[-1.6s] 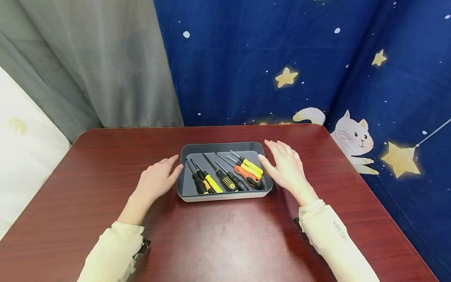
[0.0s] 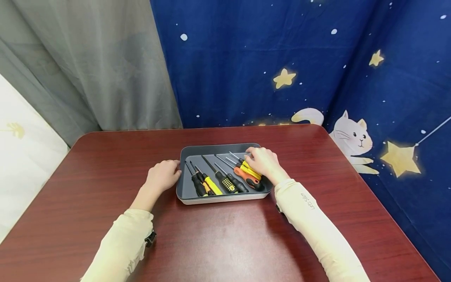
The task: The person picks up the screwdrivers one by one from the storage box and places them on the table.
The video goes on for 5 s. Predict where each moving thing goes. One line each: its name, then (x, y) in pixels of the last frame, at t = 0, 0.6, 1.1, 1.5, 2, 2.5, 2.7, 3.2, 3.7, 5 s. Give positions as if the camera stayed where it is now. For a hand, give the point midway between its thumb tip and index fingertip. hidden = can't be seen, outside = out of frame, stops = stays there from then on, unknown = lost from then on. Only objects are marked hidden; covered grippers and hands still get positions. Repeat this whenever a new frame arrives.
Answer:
small yellow-handled screwdriver: (245, 164) (245, 163) (246, 163) (246, 163) (246, 164) (246, 163) (247, 163) (248, 160) (249, 159) (252, 156)
right hand: (242, 154) (248, 166) (249, 168) (250, 169) (250, 169) (250, 168) (250, 168) (252, 166) (252, 165) (254, 162)

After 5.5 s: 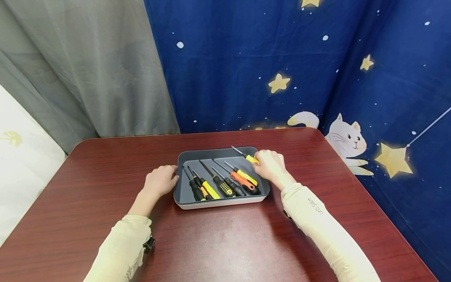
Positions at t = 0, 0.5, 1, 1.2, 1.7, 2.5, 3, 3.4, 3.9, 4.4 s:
small yellow-handled screwdriver: (249, 158) (252, 157) (255, 156) (256, 156) (261, 156) (268, 156) (275, 157) (278, 158) (282, 159) (286, 164)
right hand: (252, 164) (254, 161) (257, 160) (258, 160) (261, 159) (270, 161) (277, 162) (280, 163) (284, 164) (288, 168)

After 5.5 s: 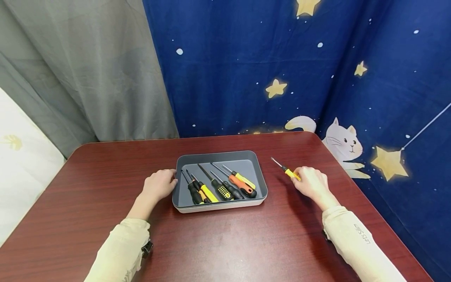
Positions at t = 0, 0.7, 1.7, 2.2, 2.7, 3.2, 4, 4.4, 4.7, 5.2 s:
small yellow-handled screwdriver: (289, 172) (292, 176) (293, 181) (293, 182) stops
right hand: (291, 178) (294, 181) (295, 186) (295, 187) (297, 189) (297, 190) (296, 190) (295, 187) (292, 181) (286, 171)

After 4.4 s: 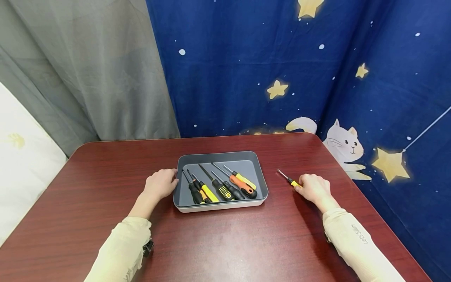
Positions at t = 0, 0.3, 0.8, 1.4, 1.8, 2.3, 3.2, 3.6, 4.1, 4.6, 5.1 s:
right hand: (295, 188) (293, 182) (286, 172) (279, 168) (274, 167) (264, 168) (251, 173) (248, 174) (246, 176) (244, 179) (242, 180)

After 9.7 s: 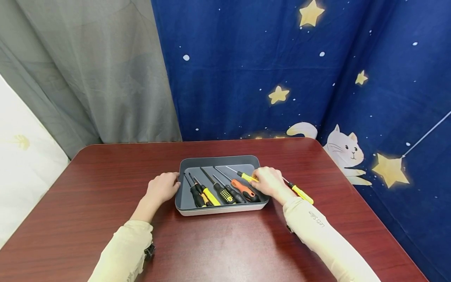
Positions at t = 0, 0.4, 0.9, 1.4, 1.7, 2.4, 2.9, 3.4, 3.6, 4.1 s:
small yellow-handled screwdriver: (245, 176) (246, 175) (248, 174) (251, 173) (252, 173) (257, 172) (260, 172) (262, 173) (263, 174) (266, 175)
right hand: (249, 183) (250, 182) (252, 180) (255, 179) (256, 179) (260, 178) (264, 179) (265, 180) (266, 180) (269, 182)

